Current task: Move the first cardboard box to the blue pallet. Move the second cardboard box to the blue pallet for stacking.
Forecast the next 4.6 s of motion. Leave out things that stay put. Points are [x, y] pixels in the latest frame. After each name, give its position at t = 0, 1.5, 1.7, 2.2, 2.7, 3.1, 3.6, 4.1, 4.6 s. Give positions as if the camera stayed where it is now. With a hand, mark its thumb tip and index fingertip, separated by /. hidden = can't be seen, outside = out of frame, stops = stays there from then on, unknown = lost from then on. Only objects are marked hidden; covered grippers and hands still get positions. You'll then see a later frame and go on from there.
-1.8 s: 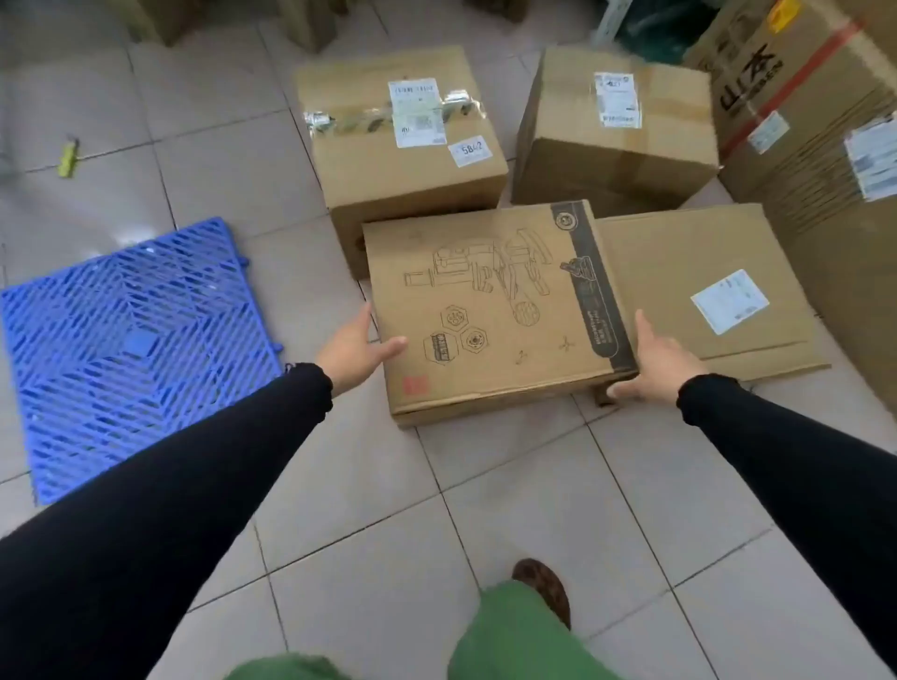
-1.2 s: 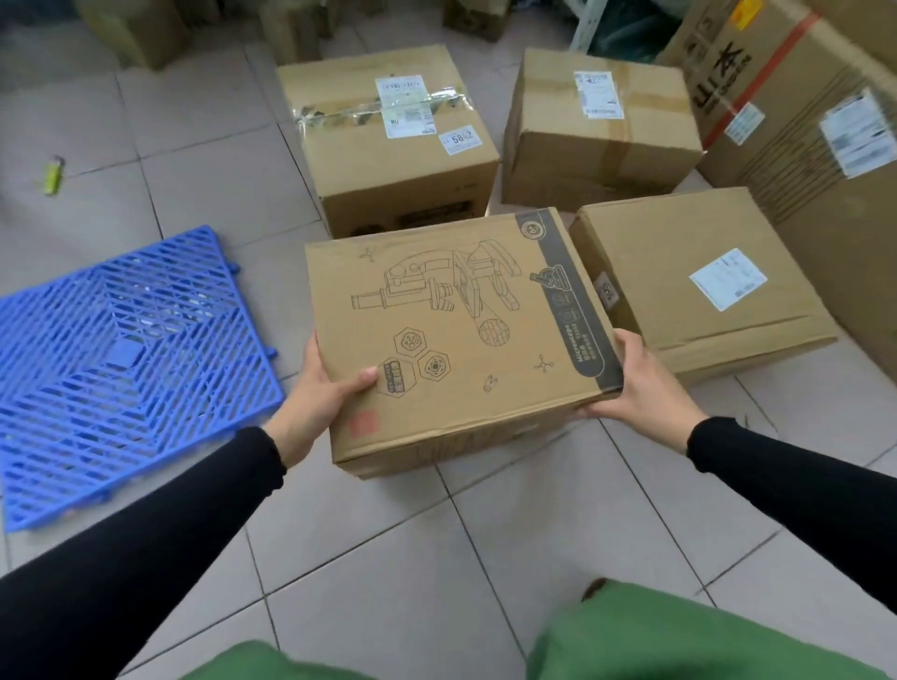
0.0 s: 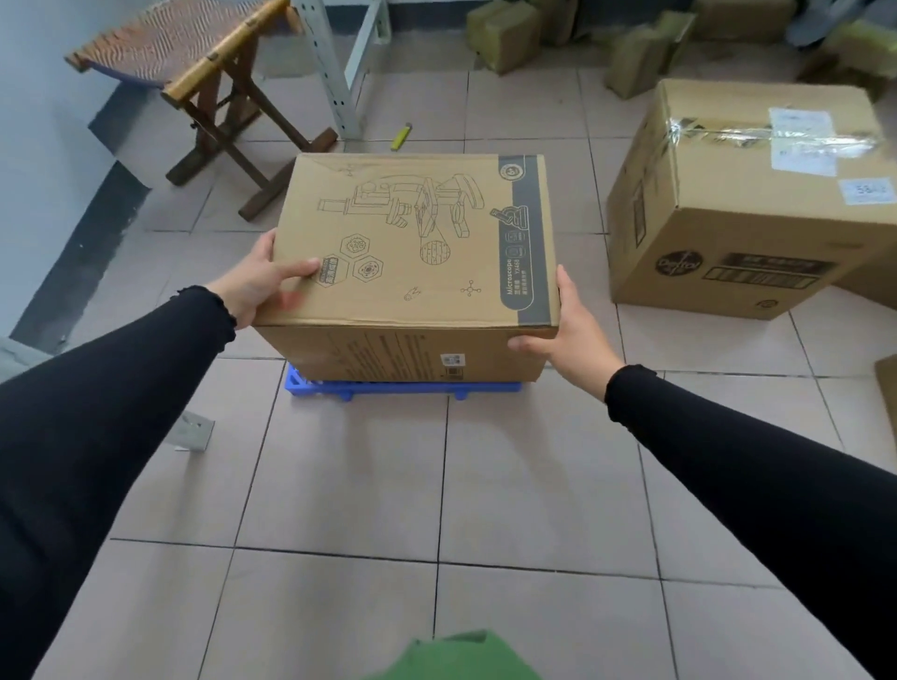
flat creased cardboard box: [887, 393] outside outside outside outside outside [394, 166] [389, 182] [389, 245]
left hand: [323, 264]/[293, 235] outside outside outside outside outside [276, 122]/[249, 107] [282, 141]/[239, 115] [628, 102]/[622, 39]
right hand: [506, 344]/[553, 265] outside outside outside outside outside [543, 256]/[599, 178] [522, 273]/[581, 201] [812, 225]/[836, 139]

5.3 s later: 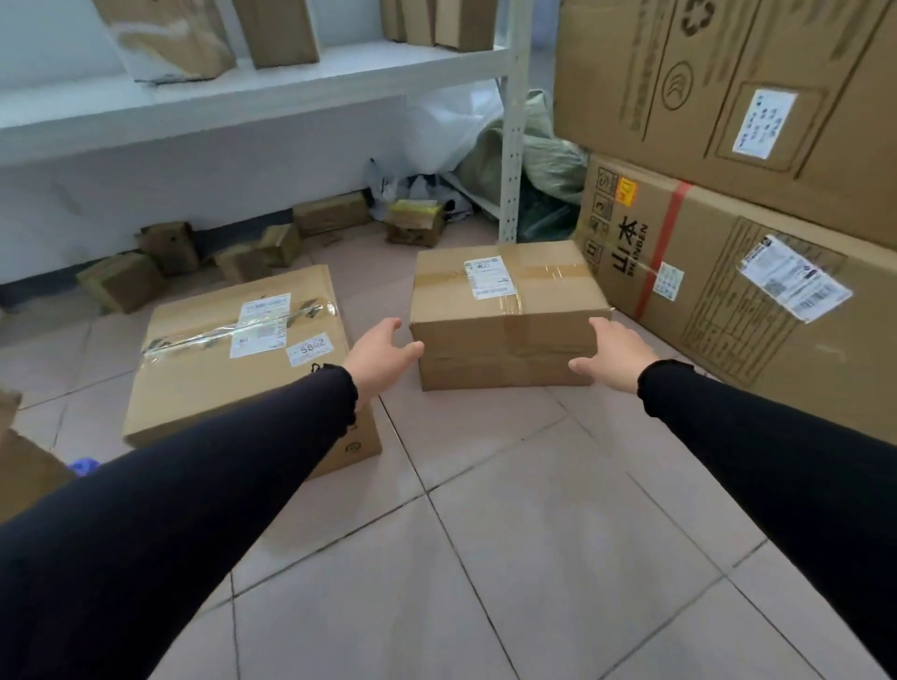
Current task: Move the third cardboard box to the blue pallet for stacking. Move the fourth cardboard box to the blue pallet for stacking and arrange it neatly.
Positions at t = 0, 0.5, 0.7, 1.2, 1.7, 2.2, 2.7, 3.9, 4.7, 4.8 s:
cardboard box with crossed brown tape: [507, 313] [506, 315] [509, 316] [515, 304] [217, 159] outside outside outside stops
Dettol cardboard box: [245, 367] [245, 367] [245, 367] [245, 367] [245, 367] [245, 367] [245, 367] [245, 367] [255, 390] [244, 356]
left hand: [421, 341]/[398, 315] [452, 332]/[419, 311] [441, 332]/[417, 332] [436, 328]/[420, 323] outside unknown
right hand: [570, 360]/[595, 320] [588, 343]/[609, 298] [604, 344]/[618, 312] [604, 354]/[637, 325] [336, 198]/[407, 114] outside outside [320, 407]/[360, 355] [308, 415]/[349, 368] [301, 378]/[347, 335]

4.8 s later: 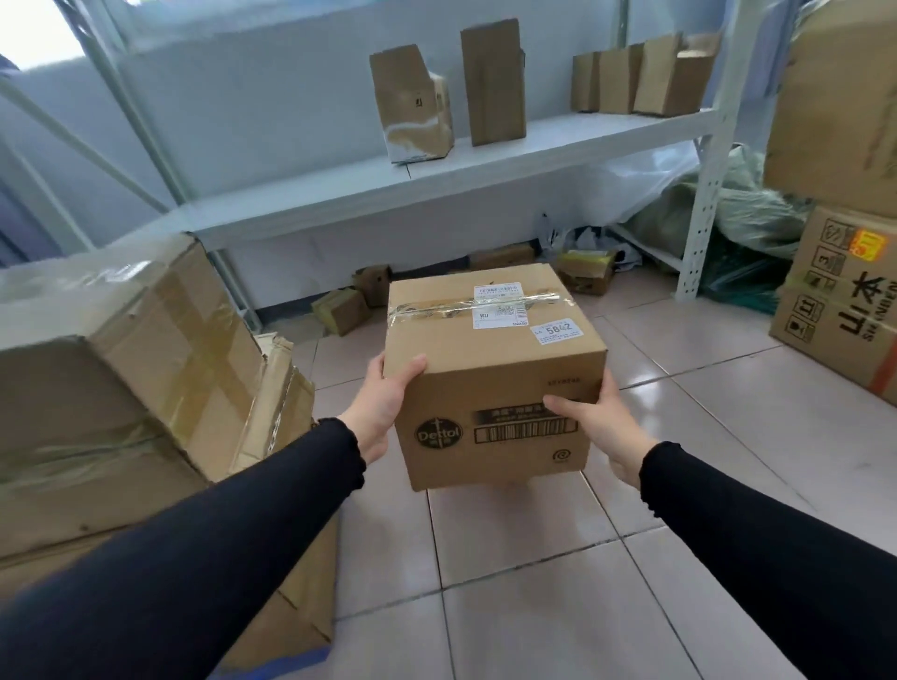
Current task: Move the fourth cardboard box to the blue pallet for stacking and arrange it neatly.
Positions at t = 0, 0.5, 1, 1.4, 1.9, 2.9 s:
cardboard box with crossed brown tape: [119, 393] [119, 393] [119, 393] [119, 393] [119, 393] [122, 432]
Dettol cardboard box: [491, 376] outside outside outside outside outside
left hand: [420, 356]/[398, 354] outside outside outside outside outside
right hand: [544, 400]/[576, 368] outside outside outside outside/[24, 229] [34, 459]/[201, 332]

